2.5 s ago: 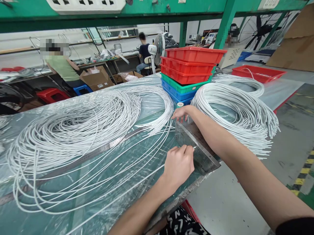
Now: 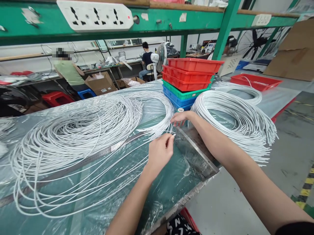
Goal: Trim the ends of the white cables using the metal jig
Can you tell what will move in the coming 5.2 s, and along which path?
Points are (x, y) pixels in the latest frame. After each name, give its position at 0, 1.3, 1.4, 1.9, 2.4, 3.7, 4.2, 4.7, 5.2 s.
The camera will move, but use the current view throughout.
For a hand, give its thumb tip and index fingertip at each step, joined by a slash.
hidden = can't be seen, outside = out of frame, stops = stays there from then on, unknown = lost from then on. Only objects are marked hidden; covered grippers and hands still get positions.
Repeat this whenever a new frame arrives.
white cable: (129, 183) (53, 233) outside (70, 141) (72, 219) hidden hidden hidden hidden
left hand: (172, 138)/(174, 142) (130, 164)/(130, 172) (119, 167)/(120, 175) outside (44, 207)/(46, 202) outside unknown
right hand: (167, 124)/(171, 125) (171, 104)/(178, 107) (173, 104)/(179, 106) (173, 106)/(178, 109) (171, 124)/(175, 125) unknown

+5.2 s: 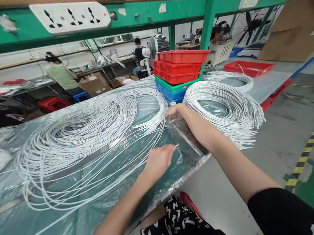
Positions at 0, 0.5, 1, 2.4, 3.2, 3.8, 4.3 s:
white cable: (108, 190) (130, 173) (127, 179) (121, 184) (119, 186) (118, 186) (116, 188)
left hand: (173, 149)/(172, 153) (176, 141)/(175, 147) (177, 143)/(176, 150) stops

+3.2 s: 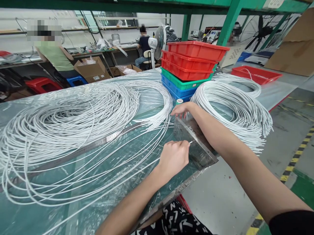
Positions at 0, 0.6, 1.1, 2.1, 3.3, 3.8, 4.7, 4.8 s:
white cable: (119, 185) (119, 185) (116, 187) (115, 187) (114, 188) (113, 189) (112, 188) (110, 188)

